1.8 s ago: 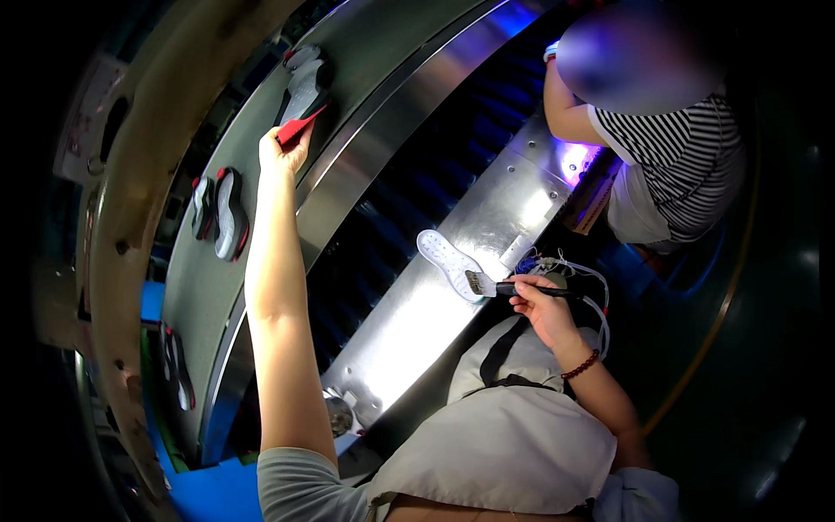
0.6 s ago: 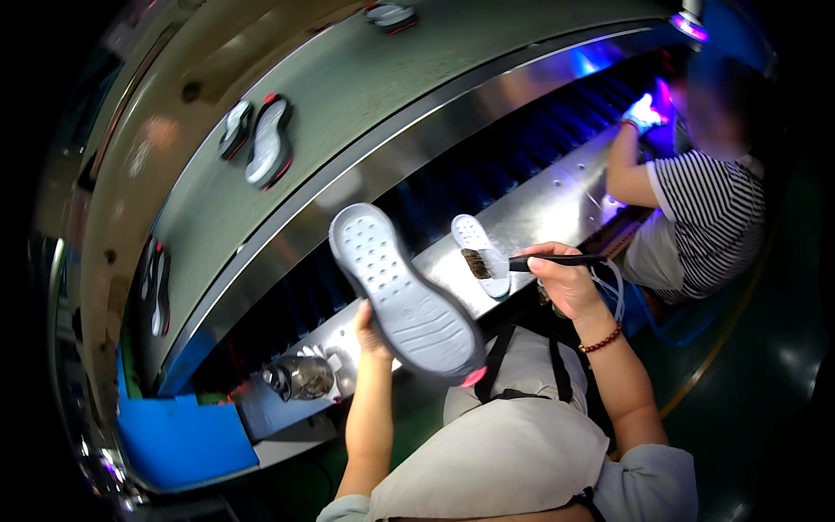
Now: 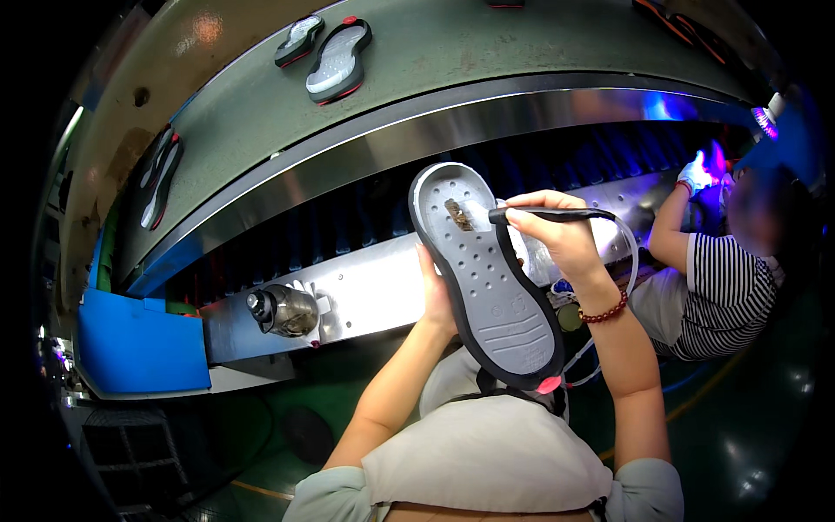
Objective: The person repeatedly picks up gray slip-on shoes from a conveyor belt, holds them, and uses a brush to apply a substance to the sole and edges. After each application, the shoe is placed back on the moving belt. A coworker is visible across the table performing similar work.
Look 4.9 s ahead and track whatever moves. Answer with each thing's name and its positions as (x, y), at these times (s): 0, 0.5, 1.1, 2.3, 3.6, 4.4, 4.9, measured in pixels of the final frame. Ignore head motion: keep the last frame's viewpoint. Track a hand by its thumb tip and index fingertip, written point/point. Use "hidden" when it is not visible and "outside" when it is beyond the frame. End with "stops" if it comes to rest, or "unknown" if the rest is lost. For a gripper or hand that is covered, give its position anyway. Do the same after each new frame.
gray and black shoe sole with red tab: (485, 277) (436, 261) (469, 266) (427, 191) (486, 149) (534, 266) (513, 261)
black-handled glue brush with tube: (519, 215) (521, 346) (519, 253) (568, 276) (547, 264) (582, 304) (581, 265)
left hand: (415, 244)/(488, 233) (375, 244)/(433, 227) (381, 240)/(447, 217) (340, 172)/(402, 145) (402, 203)/(453, 179) (495, 231)/(518, 236) (463, 239)/(486, 236)
right hand: (511, 217)/(506, 205) (506, 345)/(503, 337) (508, 276)/(500, 259) (566, 297)/(556, 281) (536, 286)/(529, 267) (571, 317)/(555, 311) (578, 283)/(562, 274)

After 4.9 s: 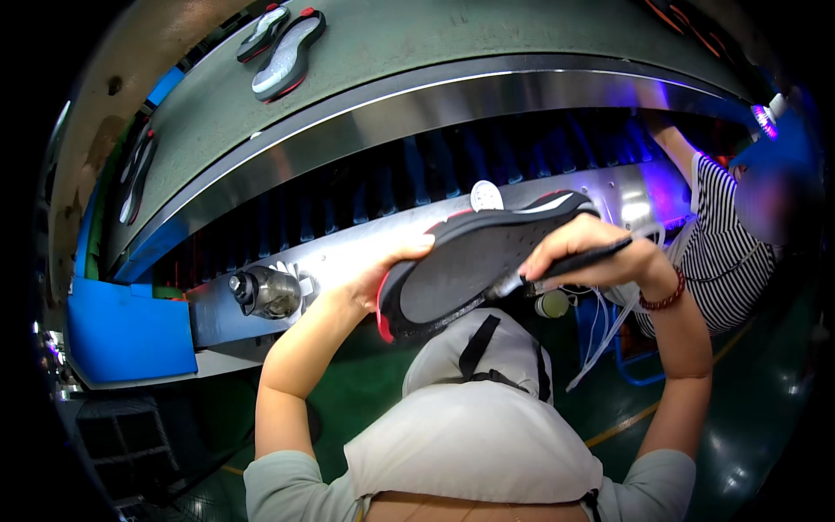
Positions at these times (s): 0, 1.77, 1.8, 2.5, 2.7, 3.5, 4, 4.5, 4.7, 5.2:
gray and black shoe sole with red tab: (483, 261) (473, 229) (471, 224) (399, 168) (388, 170) (492, 153) (515, 238) (490, 265) (477, 272) (459, 281)
black-handled glue brush with tube: (555, 269) (517, 259) (529, 223) (538, 261) (544, 298) (530, 311) (549, 288) (572, 290) (556, 296) (577, 283)
left hand: (428, 239)/(457, 232) (413, 195)/(485, 196) (413, 194)/(488, 198) (326, 184)/(428, 127) (316, 181)/(417, 124) (407, 208)/(447, 196) (464, 220)/(485, 239) (443, 243)/(458, 251) (423, 255)/(437, 260) (381, 267)/(394, 270)
right hand: (550, 287)/(534, 277) (508, 247)/(503, 234) (515, 231)/(510, 217) (526, 289)/(522, 270) (535, 308)/(530, 286) (527, 325)/(514, 307) (538, 310)/(524, 298) (563, 304)/(547, 296) (560, 312)/(545, 301) (570, 299)/(557, 289)

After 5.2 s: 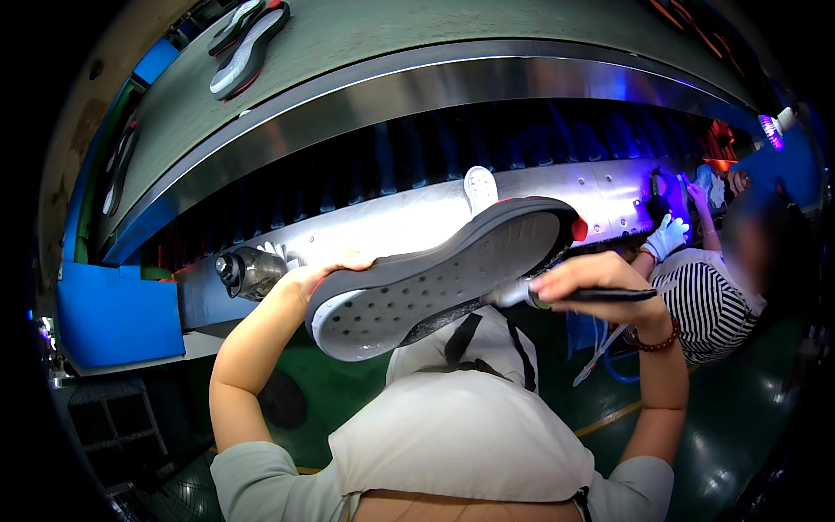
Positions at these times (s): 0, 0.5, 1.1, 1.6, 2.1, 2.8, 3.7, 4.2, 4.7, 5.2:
gray and black shoe sole with red tab: (446, 279) (469, 242) (456, 229) outside hidden hidden hidden hidden hidden hidden
black-handled glue brush with tube: (568, 295) (527, 250) (540, 259) (582, 279) (549, 276) (498, 282) (467, 310) (468, 299) (478, 281) (520, 261)
left hand: (367, 261)/(381, 263) (406, 242)/(436, 250) (417, 224)/(455, 240) (465, 7)/(519, 10) (413, 20)/(401, 1) (390, 54)/(360, 32) (401, 55)/(381, 37) (410, 57)/(388, 40) (413, 59)/(388, 40) (410, 54)/(380, 40)
right hand: (559, 310)/(547, 299) (529, 252)/(520, 240) (545, 254)/(534, 246) (594, 282)/(587, 272) (562, 278)/(556, 271) (502, 277)/(494, 271) (479, 309)/(473, 302) (487, 301)/(481, 294) (499, 280)/(492, 274) (537, 261)/(530, 256)

